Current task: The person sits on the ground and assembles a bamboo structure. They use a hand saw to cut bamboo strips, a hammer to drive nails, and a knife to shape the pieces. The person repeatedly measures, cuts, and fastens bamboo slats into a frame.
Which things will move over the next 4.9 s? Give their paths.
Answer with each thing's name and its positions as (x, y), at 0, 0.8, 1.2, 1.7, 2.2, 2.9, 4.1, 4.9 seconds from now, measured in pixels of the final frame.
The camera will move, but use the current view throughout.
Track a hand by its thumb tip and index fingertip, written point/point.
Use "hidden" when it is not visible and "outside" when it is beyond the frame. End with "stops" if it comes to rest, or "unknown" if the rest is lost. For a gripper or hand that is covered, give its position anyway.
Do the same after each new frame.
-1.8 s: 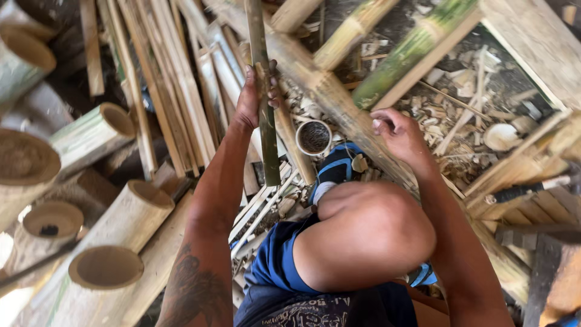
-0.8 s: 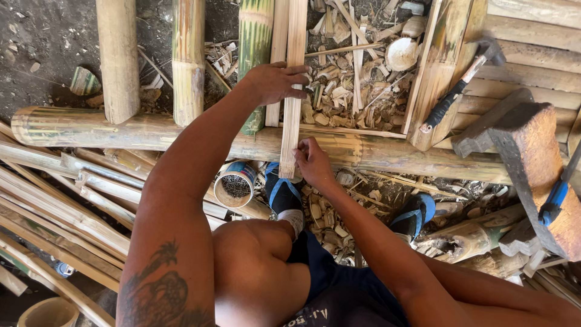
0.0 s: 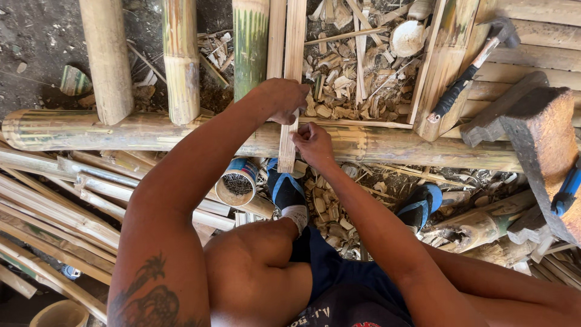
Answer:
flat bamboo slat: (293, 71) (295, 69) (336, 41) (454, 105) (459, 115) (475, 118) (482, 162) (495, 145)
blue-handled hand saw: (570, 184) (570, 184) (570, 184) outside outside outside outside outside
left hand: (290, 123)/(305, 113) (290, 126)/(298, 115) (360, 109)/(363, 93) (519, 122)/(506, 97) (523, 127)/(518, 85) (483, 138)/(508, 107) (478, 174)/(473, 156) (480, 153)/(477, 145)
right hand: (291, 135)/(297, 137) (323, 111)/(323, 116) (432, 83)/(439, 78) (538, 175)/(560, 178) (517, 178)/(542, 173) (508, 176)/(517, 176) (512, 174)/(533, 174) (504, 164)/(520, 164)

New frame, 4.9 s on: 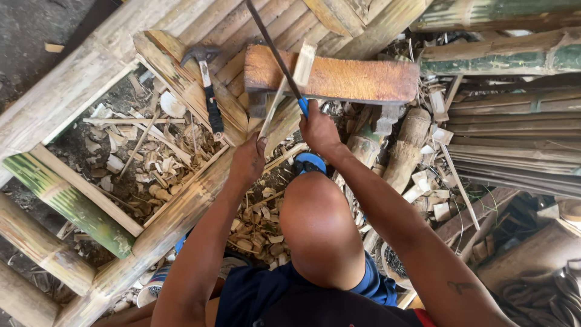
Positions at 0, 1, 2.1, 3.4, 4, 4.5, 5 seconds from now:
flat bamboo slat: (269, 120) (101, 171) (93, 205) (75, 209) (70, 213) stops
blue-handled hand saw: (280, 59) (314, 66) stops
claw hammer with black grip: (209, 87) (209, 87) (209, 87) (179, 218) (176, 217) (168, 219) (166, 223)
left hand: (264, 136)/(263, 130) (72, 198)/(65, 158) (184, 285)/(189, 289) (158, 223)/(152, 212) (154, 227)/(155, 224) (147, 223)/(144, 200) (147, 222)/(144, 201)
right hand: (302, 115)/(310, 104) (164, 173)/(176, 165) (149, 210)/(156, 203) (196, 219)/(194, 211) (193, 218)/(198, 212) (185, 222)/(190, 216) (183, 226)/(187, 219)

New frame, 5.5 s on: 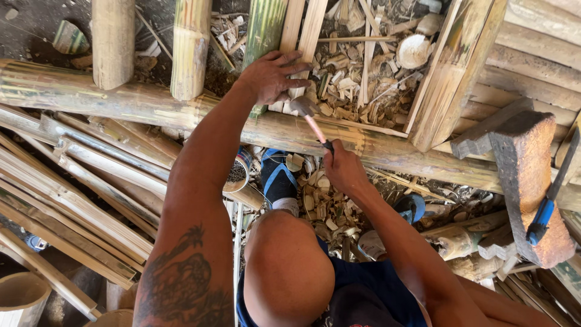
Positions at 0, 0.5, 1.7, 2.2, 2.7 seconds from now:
flat bamboo slat: (309, 38) (308, 40) (314, 46) (314, 46) (313, 27)
claw hammer with black grip: (320, 135) (324, 136) (306, 144) (326, 126) (357, 47)
left hand: (288, 102)/(311, 85) (292, 101)/(312, 83) (242, 166)/(242, 166) (231, 177)/(233, 163) outside
right hand: (327, 152)/(331, 150) (327, 153)/(331, 150) (314, 157)/(321, 152) (327, 143)/(332, 145) (354, 69)/(356, 75)

